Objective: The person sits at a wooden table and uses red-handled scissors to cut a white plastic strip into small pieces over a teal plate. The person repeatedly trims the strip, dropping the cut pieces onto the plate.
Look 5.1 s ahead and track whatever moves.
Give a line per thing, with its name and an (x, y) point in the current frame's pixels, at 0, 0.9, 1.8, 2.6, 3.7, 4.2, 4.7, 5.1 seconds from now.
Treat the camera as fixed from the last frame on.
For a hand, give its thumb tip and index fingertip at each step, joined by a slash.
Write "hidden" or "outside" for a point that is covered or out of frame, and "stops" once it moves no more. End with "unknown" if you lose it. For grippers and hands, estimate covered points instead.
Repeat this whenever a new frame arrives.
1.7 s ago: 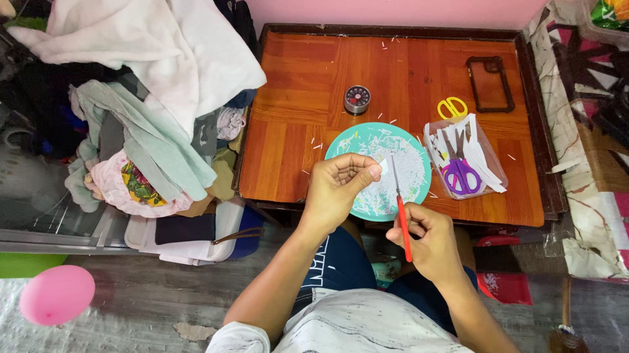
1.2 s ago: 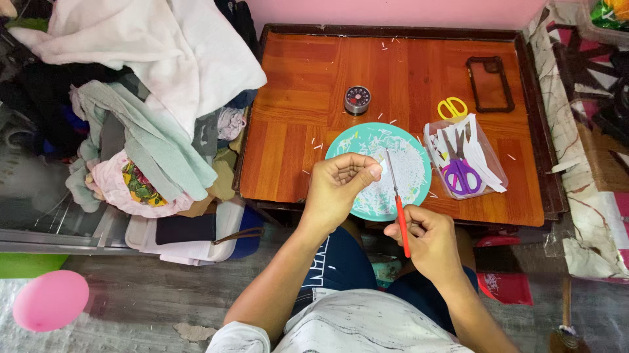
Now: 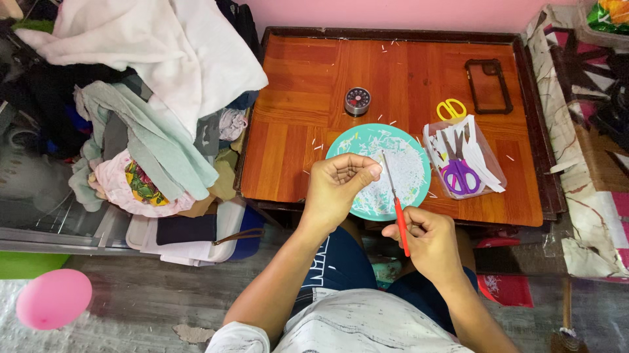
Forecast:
red-handled scissors: (397, 202) (417, 182) (485, 173) (446, 176) (417, 143) (435, 147) (417, 194) (419, 194)
long white strip: hidden hidden hidden (400, 165) (394, 165) (397, 182) (389, 183) (393, 188)
bunch of white strips: hidden hidden hidden (391, 162) (385, 192) hidden hidden hidden
left hand: (376, 170)/(377, 169) (380, 164)/(388, 145) (461, 170)/(464, 164) (397, 154)/(392, 154) (400, 168)/(393, 161) (403, 167)/(400, 166) (396, 164)/(395, 162) (404, 168)/(402, 166)
right hand: (388, 228)/(403, 238) (403, 196)/(421, 211) (467, 184)/(470, 197) (429, 190)/(438, 201) (398, 168)/(401, 159) (413, 170)/(413, 170) (408, 219)/(408, 216) (407, 222)/(415, 226)

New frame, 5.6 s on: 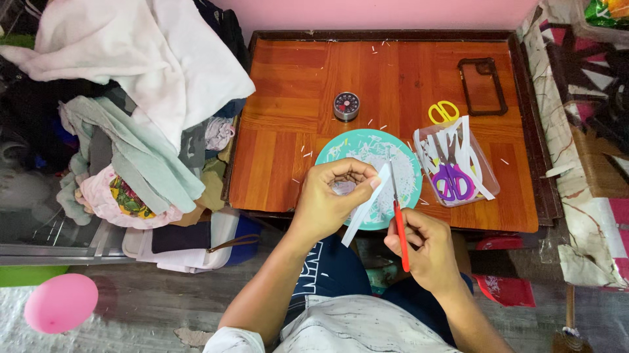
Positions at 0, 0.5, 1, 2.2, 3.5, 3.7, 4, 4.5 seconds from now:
long white strip: (366, 204) (364, 204) (362, 206) (359, 210) stops

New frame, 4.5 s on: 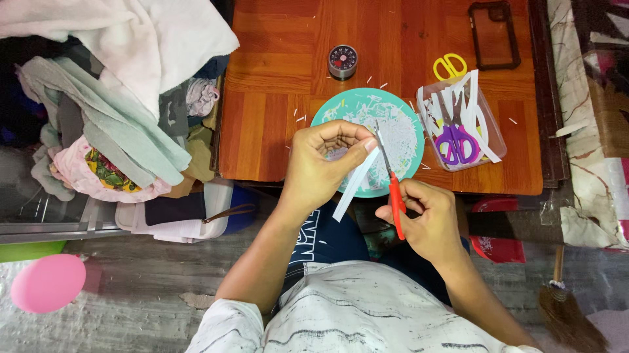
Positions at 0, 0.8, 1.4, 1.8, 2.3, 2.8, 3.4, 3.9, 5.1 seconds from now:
red-handled scissors: (393, 178) (392, 179) (392, 181) (395, 176) (392, 178) (391, 178) (424, 168) (424, 168) (393, 178)
long white strip: (356, 182) (355, 178) (356, 176) (355, 177) (354, 177) (355, 177) (381, 214) (415, 262) (364, 173)
left hand: (373, 144)/(372, 141) (371, 143)/(371, 140) (370, 147)/(371, 144) (370, 146)/(371, 144) (369, 145)/(370, 143) (368, 147)/(369, 145) (299, 165)/(297, 161) (382, 210)/(382, 206) (374, 149)/(374, 144)
right hand: (376, 211)/(398, 208) (375, 209)/(399, 211) (375, 215)/(396, 211) (380, 205)/(395, 207) (378, 207)/(395, 209) (379, 207)/(396, 211) (402, 191)/(403, 198) (403, 191)/(401, 193) (379, 208)/(397, 206)

